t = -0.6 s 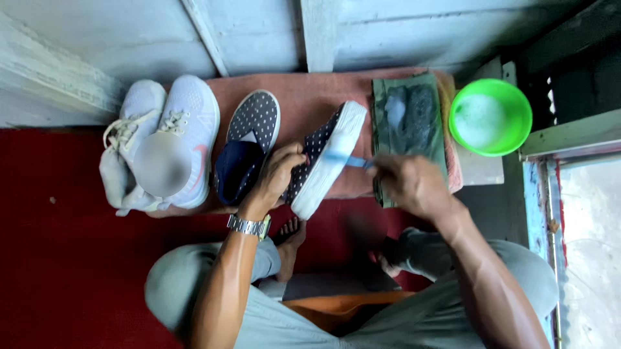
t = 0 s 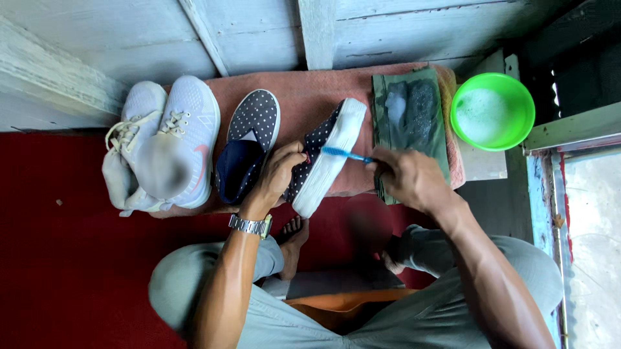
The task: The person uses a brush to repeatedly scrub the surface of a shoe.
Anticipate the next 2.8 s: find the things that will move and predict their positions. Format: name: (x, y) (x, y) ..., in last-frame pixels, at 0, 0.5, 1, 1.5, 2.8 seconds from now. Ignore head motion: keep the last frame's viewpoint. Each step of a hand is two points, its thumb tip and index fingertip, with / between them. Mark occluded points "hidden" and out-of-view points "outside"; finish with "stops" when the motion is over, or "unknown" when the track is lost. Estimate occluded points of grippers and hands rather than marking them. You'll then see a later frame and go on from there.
blue toothbrush: (357, 157) (376, 124) (371, 128) (370, 128) (361, 148)
right hand: (383, 167)/(372, 167) (388, 142)/(389, 141) (386, 142)/(383, 148) (388, 144)/(384, 137) (375, 156)/(371, 151)

